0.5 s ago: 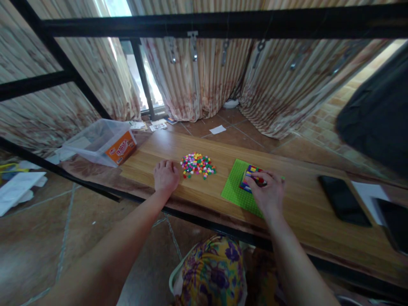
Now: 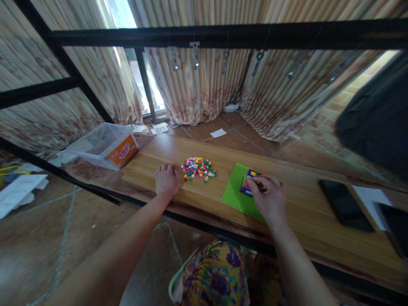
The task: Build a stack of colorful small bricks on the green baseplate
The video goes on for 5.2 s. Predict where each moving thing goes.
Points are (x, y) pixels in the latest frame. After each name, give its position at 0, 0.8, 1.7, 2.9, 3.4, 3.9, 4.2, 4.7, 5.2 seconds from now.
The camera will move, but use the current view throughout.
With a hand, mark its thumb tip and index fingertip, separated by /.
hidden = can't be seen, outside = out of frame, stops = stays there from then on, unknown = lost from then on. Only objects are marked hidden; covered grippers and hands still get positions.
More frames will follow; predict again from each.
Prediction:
small orange brick: hidden hidden (224, 185) (244, 190) (244, 189) hidden hidden hidden hidden
right hand: (250, 180)/(250, 182) (217, 185)/(213, 185) (227, 185)/(221, 186) (247, 189)/(246, 192) (247, 187)/(245, 193) (258, 186)/(257, 185) (238, 190)/(234, 191) (210, 184)/(206, 183) (205, 181)/(202, 182)

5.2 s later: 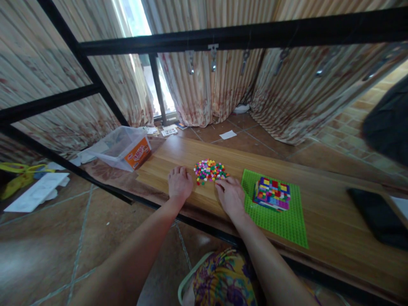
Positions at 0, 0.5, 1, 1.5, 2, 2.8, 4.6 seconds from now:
small red brick: hidden (219, 186) (223, 185) (280, 187) (275, 194) (275, 193) hidden
right hand: (218, 185)/(214, 185) (221, 188)/(218, 189) (225, 187)/(222, 190) (284, 191)/(277, 189) (279, 194)/(270, 194) (280, 193)/(275, 193) (277, 193)/(276, 182)

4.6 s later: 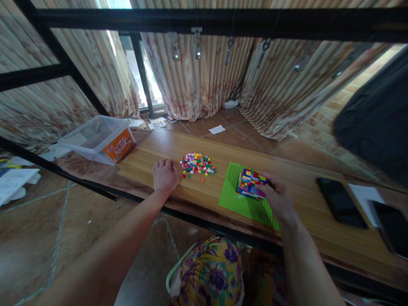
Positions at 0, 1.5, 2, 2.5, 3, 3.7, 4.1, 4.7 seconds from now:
small orange brick: (202, 178) (202, 178) (202, 180) (200, 180) (269, 176) (257, 186) (266, 186) (259, 189)
right hand: (257, 184)/(257, 173) (273, 177)/(274, 171) (204, 183)/(202, 180) (201, 181)/(197, 183) (267, 178)/(263, 176) (258, 184)/(258, 187) (265, 186)/(265, 187) (260, 189)/(258, 190)

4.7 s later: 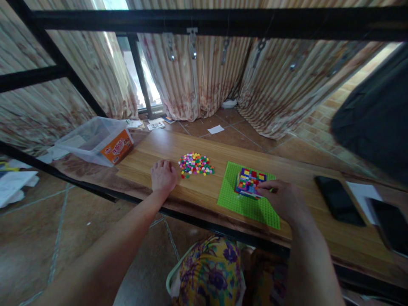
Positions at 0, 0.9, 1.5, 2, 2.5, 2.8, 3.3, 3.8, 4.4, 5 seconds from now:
small pale brick: hidden hidden hidden hidden hidden hidden hidden (192, 177) (199, 187) (259, 187)
right hand: (258, 188)/(256, 189) (256, 183)/(255, 187) (262, 180)/(262, 178) (258, 183)/(257, 177) (256, 183)/(257, 177) (255, 183)/(257, 178) (262, 171)/(259, 171) (195, 182)/(190, 182) (200, 189)/(197, 189) (263, 189)/(259, 189)

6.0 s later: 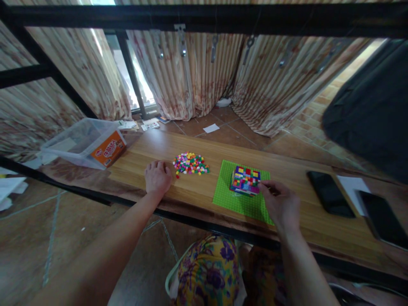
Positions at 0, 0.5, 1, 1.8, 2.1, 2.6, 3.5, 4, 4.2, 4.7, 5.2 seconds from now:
small dark red brick: (178, 176) (178, 176) (178, 176) (178, 176) (178, 176) (176, 177) (249, 185) (259, 183) (255, 183) (261, 184) (262, 182)
right hand: (260, 184)/(259, 185) (256, 182)/(258, 183) (255, 184)/(261, 183) (265, 178)/(266, 179) (218, 187)/(214, 187) (179, 179)/(176, 177) (250, 186)/(247, 185) (260, 184)/(256, 184) (258, 183)/(254, 185) (260, 185)/(258, 184) (262, 184)/(260, 183)

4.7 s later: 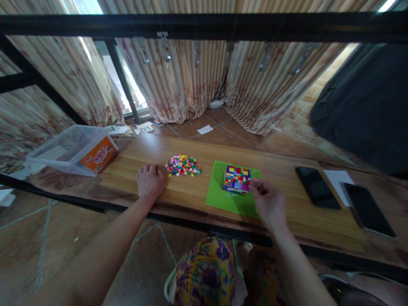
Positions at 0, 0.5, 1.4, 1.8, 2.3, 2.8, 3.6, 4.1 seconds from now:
small green brick: hidden hidden hidden hidden (200, 173) (201, 173) (215, 184) (253, 185)
right hand: (250, 184)/(249, 182) (253, 182)/(251, 181) (247, 182)/(251, 181) (262, 178)/(264, 178) (213, 187)/(208, 186) (203, 174)/(201, 172) (216, 185)/(215, 185) (255, 184)/(254, 184)

